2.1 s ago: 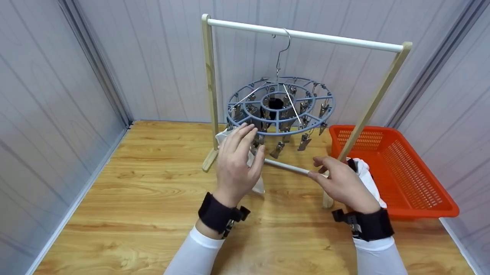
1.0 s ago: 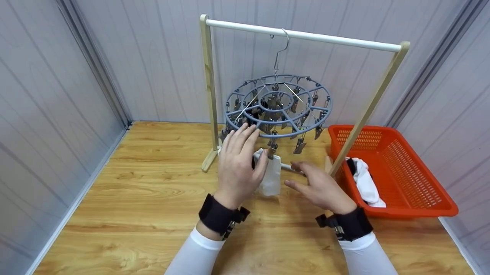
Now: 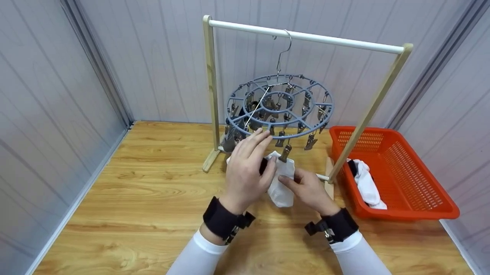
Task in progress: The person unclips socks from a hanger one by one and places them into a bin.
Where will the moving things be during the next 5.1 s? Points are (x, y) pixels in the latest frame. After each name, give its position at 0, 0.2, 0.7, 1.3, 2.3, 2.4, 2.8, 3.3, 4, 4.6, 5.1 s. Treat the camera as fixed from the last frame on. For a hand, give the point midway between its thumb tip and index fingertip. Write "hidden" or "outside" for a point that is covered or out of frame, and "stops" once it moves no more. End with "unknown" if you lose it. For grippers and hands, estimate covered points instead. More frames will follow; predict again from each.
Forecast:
white ankle sock: (281, 180) (282, 183) (283, 187) (279, 189) (278, 190) (278, 190) (278, 191) (279, 192) (283, 191) (286, 191) (289, 189)
left hand: (270, 145) (270, 144) (276, 149) (276, 149) (275, 150) (275, 150) (276, 151) (276, 152) (275, 151) (273, 147) (260, 135)

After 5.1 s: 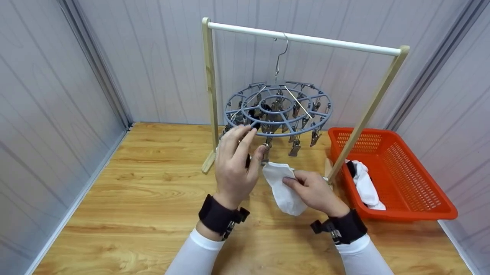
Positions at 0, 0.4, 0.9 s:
white ankle sock: (284, 189) (290, 187) (308, 181)
right hand: (282, 182) (287, 179) (305, 173)

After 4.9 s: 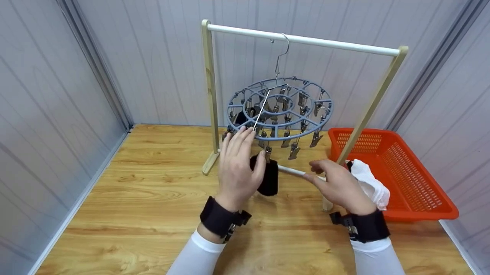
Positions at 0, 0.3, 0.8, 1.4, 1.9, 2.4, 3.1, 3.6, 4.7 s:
black ankle sock: (269, 177) (269, 177) (277, 177) (276, 182) (278, 185) (277, 187) (274, 190) stops

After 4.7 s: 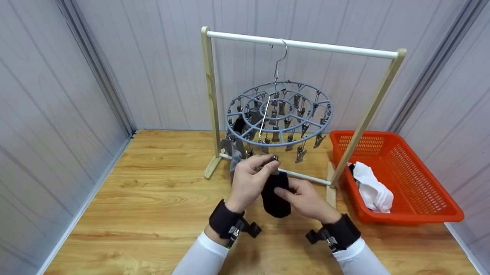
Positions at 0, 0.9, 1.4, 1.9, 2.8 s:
black ankle sock: (275, 196) (277, 197) (283, 194) (291, 189) (307, 182)
left hand: (277, 159) (273, 156) (270, 155) (270, 154) (256, 140)
right hand: (270, 188) (272, 189) (278, 188) (289, 186) (309, 181)

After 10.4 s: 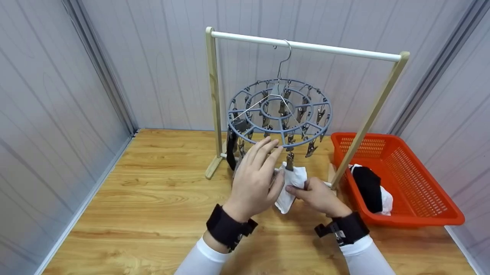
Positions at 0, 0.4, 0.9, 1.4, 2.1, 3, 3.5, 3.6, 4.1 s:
white ankle sock: (289, 186) (288, 189) (286, 193) (283, 192) (282, 194) (281, 195) (282, 195) (283, 195) (295, 191)
right hand: (284, 190) (286, 193) (281, 190) (280, 190) (279, 188) (280, 191) (282, 191) (282, 190) (296, 190)

